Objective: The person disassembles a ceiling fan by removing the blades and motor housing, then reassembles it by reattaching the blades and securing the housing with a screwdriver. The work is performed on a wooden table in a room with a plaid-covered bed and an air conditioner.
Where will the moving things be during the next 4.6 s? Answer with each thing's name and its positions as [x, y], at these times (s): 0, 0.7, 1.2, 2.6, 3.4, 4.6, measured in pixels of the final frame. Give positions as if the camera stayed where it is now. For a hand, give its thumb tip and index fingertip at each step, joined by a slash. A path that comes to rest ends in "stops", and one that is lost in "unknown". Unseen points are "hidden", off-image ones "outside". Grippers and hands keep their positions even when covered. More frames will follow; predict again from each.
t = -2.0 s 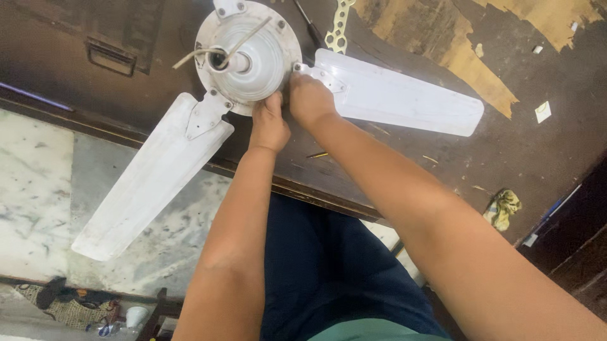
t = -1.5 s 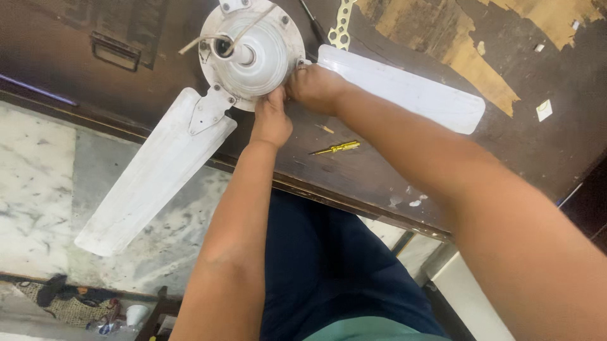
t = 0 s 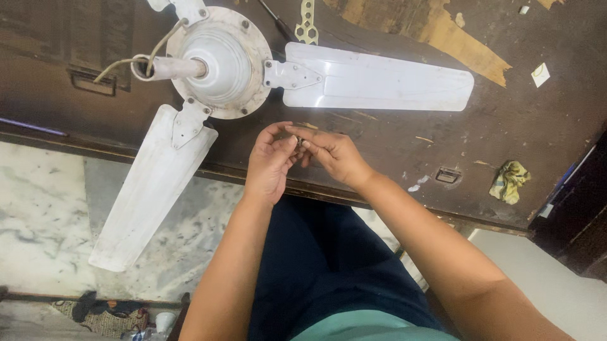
small dark screw: [298, 141] hidden hidden [283, 137] stops
small dark screw: [268, 63] [268, 63] hidden hidden hidden [281, 113]
left hand: [293, 140]/[289, 125] [280, 132]/[275, 121] [267, 121]/[266, 112] [266, 117]/[262, 113] [276, 112]/[272, 104] [266, 113]/[269, 103]
right hand: [304, 144]/[289, 129] [297, 139]/[294, 118] [263, 71]/[275, 73] [274, 77]/[275, 65] [280, 83]/[280, 70] [281, 112]/[278, 108]

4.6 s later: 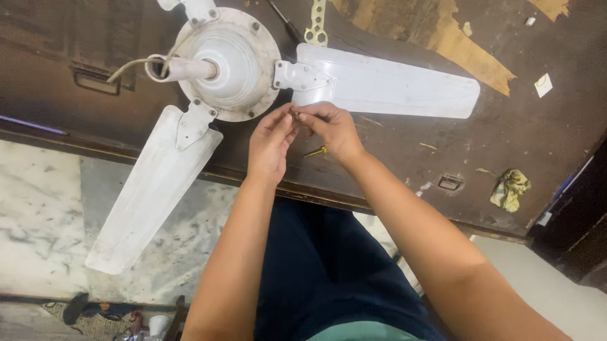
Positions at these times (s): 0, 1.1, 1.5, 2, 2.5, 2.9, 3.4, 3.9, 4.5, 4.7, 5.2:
white fan blade: [383, 85] [404, 90] [404, 92] [448, 97] [443, 119] stops
small brown gasket: hidden hidden [285, 89] [285, 89] [285, 89] [285, 89] [285, 89] [285, 89] [283, 93] [285, 93] [290, 106]
small dark screw: [295, 115] [285, 122] [284, 126] [282, 125] [302, 115] [305, 93] [296, 86] [297, 88] [297, 85] [297, 85] [305, 97]
left hand: [287, 119]/[289, 107] [277, 124]/[281, 121] [277, 127]/[280, 125] [275, 127]/[278, 125] [295, 114]/[294, 107] [293, 121]/[294, 117] [296, 114]/[299, 114] [297, 114]/[293, 111] [298, 102]/[297, 109] [301, 103]/[307, 107] [303, 121]/[301, 123]
right hand: [302, 117]/[298, 113] [306, 109]/[306, 48] [308, 118]/[313, 69] [352, 123]/[358, 82] [306, 120]/[302, 109] [311, 98]/[312, 93] [309, 92]/[306, 81] [307, 91]/[308, 83] [307, 89]/[307, 80] [305, 90]/[307, 82] [315, 101]/[316, 96]

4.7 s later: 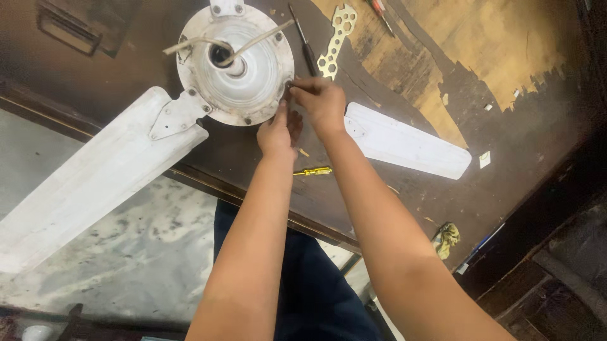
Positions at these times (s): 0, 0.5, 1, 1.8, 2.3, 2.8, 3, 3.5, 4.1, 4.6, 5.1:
small brown gasket: [286, 93] [305, 112] [486, 249] [546, 324] [420, 262] [369, 229] [350, 203] [318, 175] [309, 182] outside hidden
small dark screw: hidden hidden hidden hidden hidden hidden hidden hidden [301, 139] [418, 284] outside
small dark screw: [289, 84] [301, 100] [387, 185] [395, 218] [352, 199] hidden hidden hidden hidden [369, 249] hidden
left hand: [283, 102]/[286, 106] [290, 123]/[286, 125] [362, 196]/[353, 180] [389, 229]/[392, 221] [345, 205]/[346, 196] [330, 206]/[329, 191] [318, 186]/[315, 170] [286, 151]/[283, 141] [280, 150]/[278, 141] [363, 264]/[356, 248] outside
right hand: [294, 90]/[296, 82] [308, 106]/[308, 100] [391, 197]/[402, 191] [397, 227]/[412, 213] [359, 206]/[363, 189] [341, 196]/[348, 189] [326, 178]/[329, 172] [305, 158]/[299, 141] [294, 145]/[297, 136] [404, 284]/[421, 275] outside

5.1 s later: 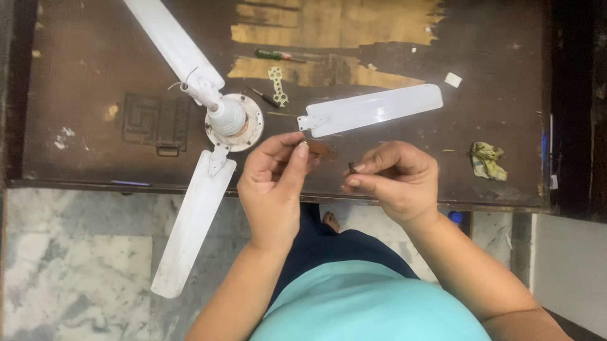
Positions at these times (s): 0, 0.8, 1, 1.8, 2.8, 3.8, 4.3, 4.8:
small brown gasket: [321, 150] [387, 166] [394, 169] [377, 174] [366, 153] [301, 148] [284, 109] hidden
small dark screw: [352, 168] [396, 177] [399, 176] [380, 182] [359, 160] hidden hidden hidden
left hand: [300, 149]/[297, 137] [367, 172]/[360, 153] [376, 174]/[372, 154] [373, 178]/[367, 156] [354, 165]/[354, 137] [293, 151]/[288, 148] [283, 114]/[279, 118] [286, 107]/[281, 108]
right hand: [355, 179]/[367, 172] [406, 182]/[412, 173] [409, 181]/[415, 171] [389, 187]/[389, 169] [367, 161]/[366, 153] [306, 138]/[311, 132] [289, 103]/[289, 99] [289, 95]/[290, 90]

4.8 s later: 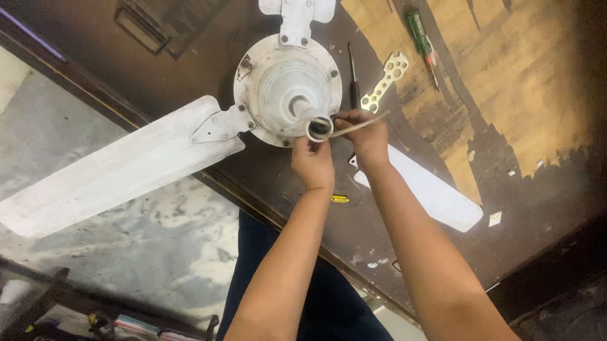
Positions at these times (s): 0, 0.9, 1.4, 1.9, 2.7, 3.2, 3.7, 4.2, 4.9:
left hand: [324, 135]/[317, 132] [326, 132]/[318, 133] [326, 132]/[320, 133] [324, 127]/[318, 131] [328, 127]/[324, 124] [330, 128]/[325, 125] [333, 129]/[327, 121] [338, 129]/[332, 118] [329, 123]/[323, 112]
right hand: [338, 123]/[340, 116] [338, 116]/[344, 111] [339, 116]/[346, 106] [335, 132]/[338, 125] [335, 121]/[338, 116] [341, 122]/[344, 116] [340, 124]/[344, 117] [344, 123]/[344, 116] [340, 192]/[341, 178]

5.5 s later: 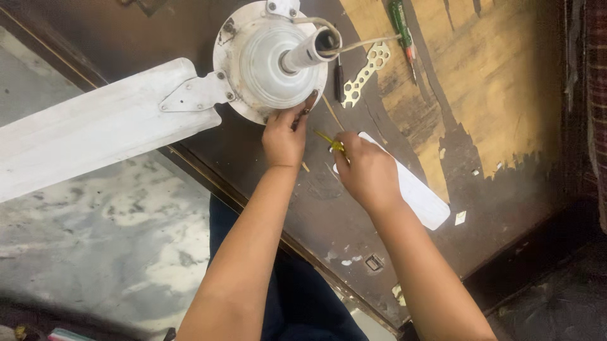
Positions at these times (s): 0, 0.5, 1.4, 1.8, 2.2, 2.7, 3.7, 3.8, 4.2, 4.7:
small yellow screwdriver: [331, 141] [323, 119] [319, 117] [319, 114] [317, 119] [315, 117] [315, 116] [310, 116] [317, 113] [331, 124]
small brown gasket: [311, 101] [311, 100] [313, 99] [314, 99] [315, 101] [313, 101] [308, 103] [305, 102] [293, 114] hidden
right hand: [338, 151]/[342, 140] [331, 128]/[334, 122] [330, 126]/[332, 122] [326, 119]/[333, 122] [331, 131]/[329, 121] [321, 130]/[330, 110] [321, 128]/[340, 120] [322, 126]/[332, 115] [324, 121]/[341, 120] [341, 132]/[352, 131]

